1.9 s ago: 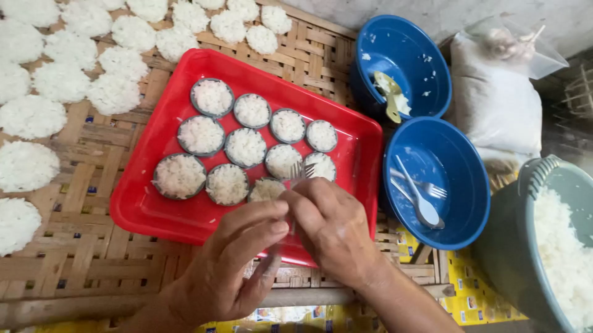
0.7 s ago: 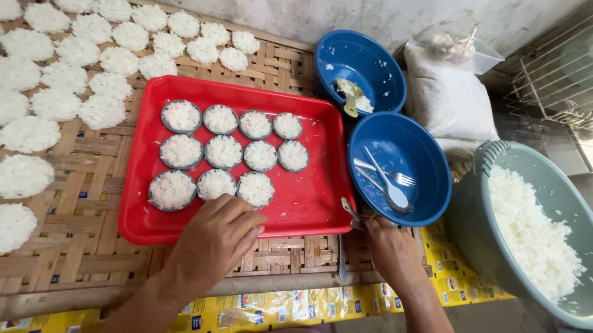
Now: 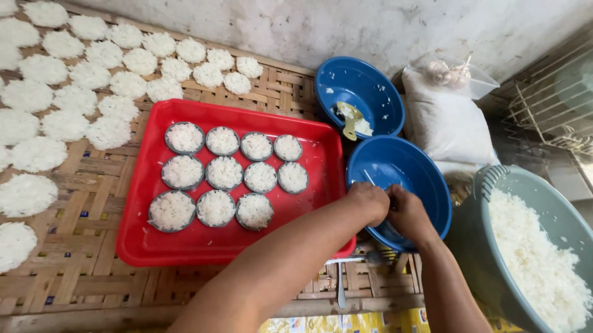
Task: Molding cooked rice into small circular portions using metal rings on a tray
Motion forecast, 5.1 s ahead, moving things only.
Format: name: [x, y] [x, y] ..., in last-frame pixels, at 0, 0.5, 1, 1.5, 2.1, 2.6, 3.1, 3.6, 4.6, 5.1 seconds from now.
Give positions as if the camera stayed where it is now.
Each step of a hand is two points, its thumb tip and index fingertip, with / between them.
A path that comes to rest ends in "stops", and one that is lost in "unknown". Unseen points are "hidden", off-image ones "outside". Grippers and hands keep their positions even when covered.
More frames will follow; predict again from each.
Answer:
red plastic tray: [236, 181] [236, 181] [236, 181] [236, 181] [236, 181] [236, 181] [236, 181] [246, 186] [233, 225] [237, 229]
blue basin with water and utensils: [399, 190] [399, 190] [399, 190] [395, 191] [394, 189] [403, 212] [401, 212] [406, 205] stops
metal ring mold: [287, 148] [287, 148] [287, 148] [287, 148] [287, 148] [287, 148] [287, 148] [287, 148] [274, 177] [284, 181]
left hand: [376, 206]/[375, 211] [371, 197]/[370, 200] [380, 188]/[379, 189] [388, 190]/[387, 194] [377, 186]/[377, 186] [380, 212]/[386, 216] [376, 199]/[385, 200] [214, 175]/[220, 159] [135, 191]/[134, 173] [140, 196]/[136, 176]
right hand: [384, 209]/[383, 198] [384, 210]/[386, 213] [383, 210]/[378, 200] [399, 200]/[397, 198] [365, 234]/[372, 227] [380, 258]/[384, 263] [400, 215]/[389, 201] [299, 133]/[289, 112] [311, 180]/[277, 165] [310, 199]/[285, 165]

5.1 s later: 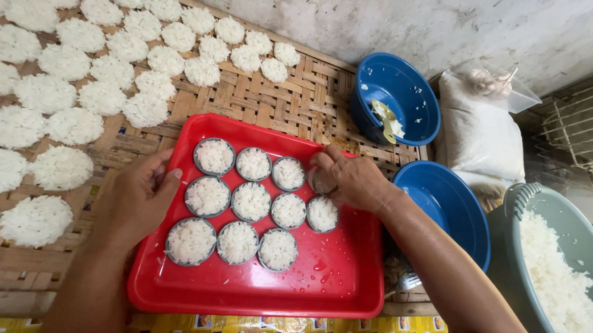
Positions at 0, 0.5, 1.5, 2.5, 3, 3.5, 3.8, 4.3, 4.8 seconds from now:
metal ring mold: [322, 179] [344, 121] [338, 140] stops
metal ring mold: [288, 174] [288, 174] [285, 173] [328, 129] [344, 141] stops
metal ring mold: [253, 164] [253, 164] [253, 164] [253, 164] [253, 164] [251, 168] [252, 169] [277, 153] [343, 141]
right hand: [337, 199]/[319, 161] [348, 104]/[344, 100] [310, 168]/[287, 141] [332, 108]/[328, 108] [346, 126]/[346, 128] [271, 176]/[248, 153] [268, 177]/[246, 147] [272, 131]/[273, 134] [350, 124]/[352, 128]

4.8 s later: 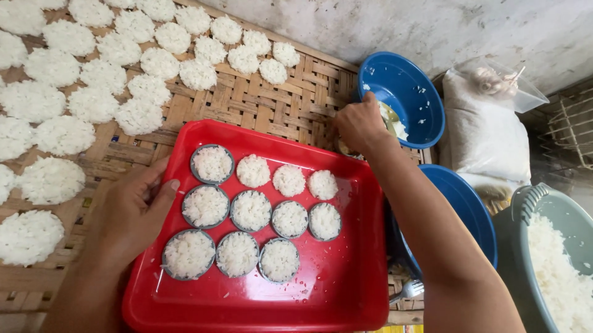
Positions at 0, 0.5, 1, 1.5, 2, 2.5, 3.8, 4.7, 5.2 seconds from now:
metal ring mold: [345, 143] [310, 132] stops
metal ring mold: [212, 164] [209, 167] [208, 169] [212, 170] [323, 123] [344, 139] [335, 146] stops
metal ring mold: [206, 206] [206, 206] [206, 206] [206, 206] [206, 206] [206, 206] [220, 194] [291, 145] [327, 119]
left hand: [172, 190]/[169, 164] [173, 184]/[168, 166] [170, 186]/[169, 164] [168, 186]/[167, 165] [171, 191]/[168, 163] [174, 188]/[169, 161] [168, 187]/[169, 168] [174, 181]/[176, 162] [170, 177]/[177, 163]
right hand: [352, 126]/[354, 131] [232, 148]/[216, 153] [232, 159]/[205, 147] [233, 175]/[205, 138] [329, 110]/[321, 103] [348, 127]/[344, 125] [217, 173]/[219, 170] [272, 143]/[281, 155] [211, 272]/[182, 232]

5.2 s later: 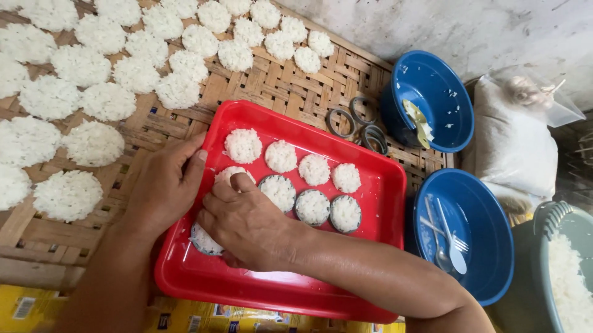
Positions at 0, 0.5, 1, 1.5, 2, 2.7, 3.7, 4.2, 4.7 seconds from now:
metal ring mold: [209, 236] [213, 252] [215, 255] [365, 111] [366, 117] [370, 131] stops
metal ring mold: [276, 193] [276, 193] [276, 193] [276, 193] [276, 193] [273, 199] [367, 111] stops
left hand: [201, 153]/[207, 140] [199, 159]/[202, 138] [197, 161]/[199, 140] [197, 160]/[202, 140] [196, 159]/[200, 138] [197, 158]/[204, 142] [195, 164]/[198, 141] [197, 159]/[205, 134] [202, 156]/[213, 138]
right hand: [231, 252]/[207, 209] [221, 237]/[213, 230] [217, 237]/[209, 228] [369, 102]/[363, 103] [363, 113]/[335, 112] [292, 210]/[267, 170] [376, 94]/[378, 107] [301, 166]/[294, 157] [275, 258]/[256, 215]

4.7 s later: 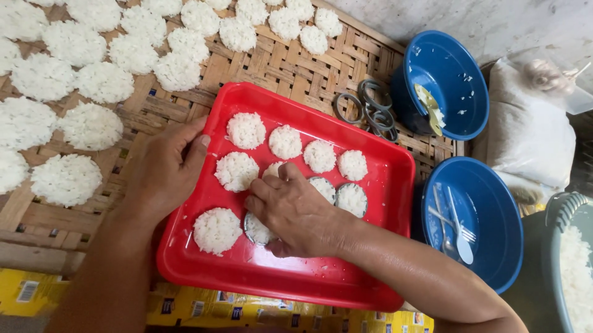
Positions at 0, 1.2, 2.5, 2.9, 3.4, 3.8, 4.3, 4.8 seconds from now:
metal ring mold: [262, 227] [383, 109] stops
metal ring mold: [320, 191] [320, 191] [320, 194] [344, 190] [393, 86] [397, 92] [404, 103] [404, 103]
left hand: [198, 140]/[209, 121] [196, 146]/[198, 124] [198, 143]/[198, 122] [198, 144]/[197, 122] stops
right hand: [276, 245]/[256, 201] [399, 98]/[400, 104] [328, 211]/[315, 176] [339, 179]/[345, 171] [392, 72]/[389, 76] [401, 88]/[401, 99] [355, 206]/[340, 181] [351, 213]/[344, 173]

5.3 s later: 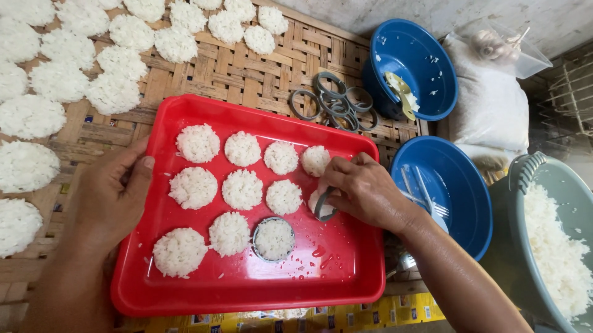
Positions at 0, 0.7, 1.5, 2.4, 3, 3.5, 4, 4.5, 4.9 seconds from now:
metal ring mold: [327, 203] [364, 118] stops
metal ring mold: [273, 239] [273, 239] [272, 240] [274, 239] [277, 248] [360, 114] [357, 109] [353, 101] [353, 101]
right hand: [332, 202]/[326, 188] [377, 117]/[379, 111] [295, 257]/[263, 211] [290, 246]/[271, 216] [288, 231]/[288, 226] [379, 109]/[374, 110] [359, 109]/[357, 104] [176, 267]/[165, 232] [191, 283]/[160, 260]

